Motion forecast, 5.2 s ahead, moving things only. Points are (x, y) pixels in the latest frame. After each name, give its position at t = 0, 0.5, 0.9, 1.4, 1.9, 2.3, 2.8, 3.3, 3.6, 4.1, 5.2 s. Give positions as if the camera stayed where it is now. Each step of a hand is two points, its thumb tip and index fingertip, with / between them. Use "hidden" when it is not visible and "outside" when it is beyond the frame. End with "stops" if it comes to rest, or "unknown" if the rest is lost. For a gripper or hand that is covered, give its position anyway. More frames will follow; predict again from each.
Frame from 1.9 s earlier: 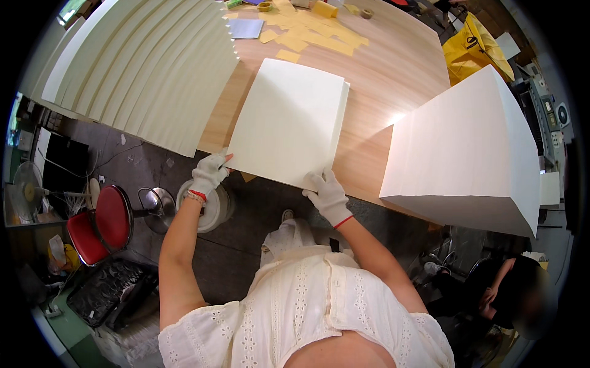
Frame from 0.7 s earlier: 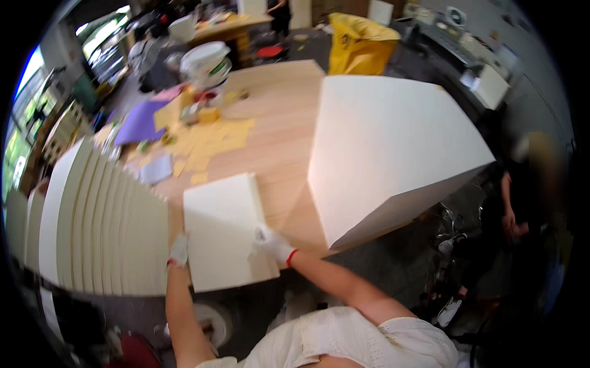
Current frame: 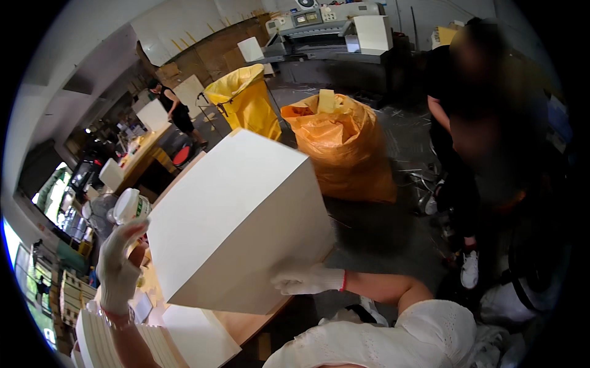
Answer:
bundle of white paper sheets: (217, 201) (217, 201) (206, 200) (207, 195) (205, 197) (211, 191) (215, 188) (214, 195) (214, 197) (213, 194) (208, 195)
left hand: (134, 252)/(141, 228) (242, 131)/(221, 154) (238, 153)/(224, 169) (237, 145)/(226, 163) (239, 151)/(222, 168) (242, 152)/(229, 168) (245, 146)/(231, 165) (243, 151)/(227, 167) (243, 155)/(227, 165) (247, 150)/(225, 168) (234, 142)/(223, 159)
right hand: (283, 293)/(275, 283) (293, 264)/(281, 248) (294, 259)/(279, 247) (297, 256)/(282, 246) (299, 255)/(283, 246) (301, 255)/(285, 248) (305, 251)/(289, 247) (304, 249)/(289, 246) (305, 253)/(290, 249) (305, 260)/(291, 253) (301, 157)/(294, 145)

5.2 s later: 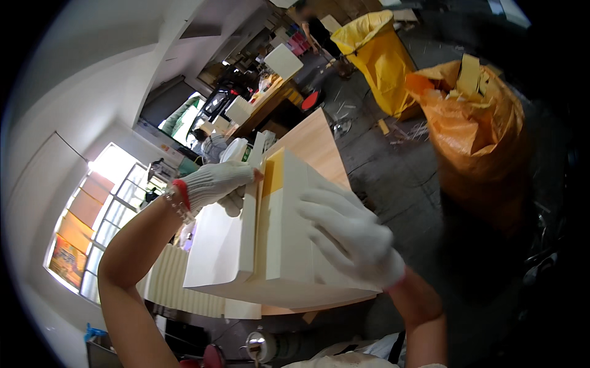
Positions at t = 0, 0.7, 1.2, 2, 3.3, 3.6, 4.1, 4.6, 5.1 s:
bundle of white paper sheets: (229, 225) (201, 243) (143, 230) (183, 268) (227, 287) (228, 289) (228, 288) (243, 307) (243, 307)
left hand: (263, 171)/(254, 186) (229, 239)/(220, 215) (110, 227)/(108, 221) (175, 273)/(160, 267) (241, 318)/(239, 310) (240, 317)/(238, 311) (240, 317)/(241, 311) (240, 318)/(237, 310) (179, 262)/(175, 251)
right hand: (322, 234)/(312, 217) (268, 230)/(255, 220) (205, 291)/(196, 275) (235, 300)/(242, 281) (261, 319)/(261, 302) (264, 318)/(260, 303) (263, 317)/(260, 304) (260, 322)/(260, 310) (285, 316)/(285, 303)

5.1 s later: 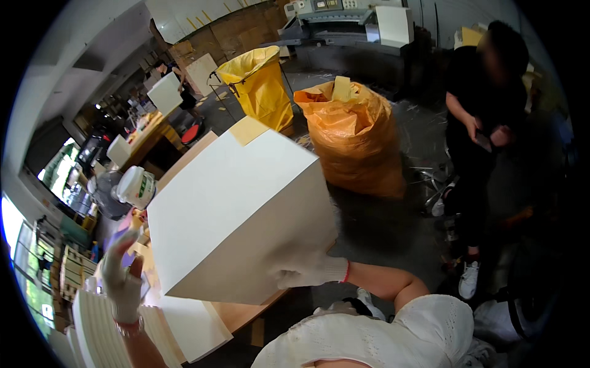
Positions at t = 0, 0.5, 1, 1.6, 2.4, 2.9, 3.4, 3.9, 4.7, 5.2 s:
bundle of white paper sheets: (221, 198) (221, 198) (212, 188) (214, 185) (206, 183) (213, 172) (119, 169) (91, 243) (161, 306) (192, 310)
left hand: (140, 260)/(134, 242) (264, 131)/(236, 148) (257, 141)/(242, 161) (262, 135)/(243, 158) (247, 129)/(228, 146) (288, 176)/(267, 135) (84, 145)/(84, 137) (43, 265)/(39, 253) (154, 285)/(137, 282) (174, 324)/(175, 327)
right hand: (283, 283)/(274, 272) (292, 249)/(282, 243) (295, 244)/(287, 239) (299, 243)/(291, 237) (346, 216)/(335, 207) (291, 162)/(273, 157) (244, 235)/(221, 216) (192, 304)/(170, 286) (205, 320)/(201, 307) (210, 327)/(218, 314)

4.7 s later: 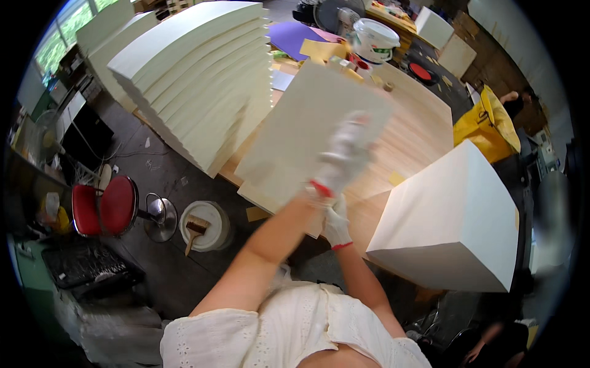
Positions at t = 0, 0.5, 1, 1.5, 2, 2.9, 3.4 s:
bundle of white paper sheets: (309, 138) (301, 165) (302, 167) (302, 167) (302, 168) (310, 206) (310, 206)
left hand: (370, 144)/(362, 116) (268, 147)/(259, 147) (239, 182)/(241, 171) (237, 193)/(242, 183) (238, 191)/(241, 180) (521, 258)/(523, 247) (510, 242)/(505, 224)
right hand: (321, 201)/(328, 187) (312, 209)/(326, 207) (303, 234)/(317, 212) (307, 234)/(315, 220) (304, 233)/(311, 222) (454, 297)/(461, 290) (460, 291)/(468, 279)

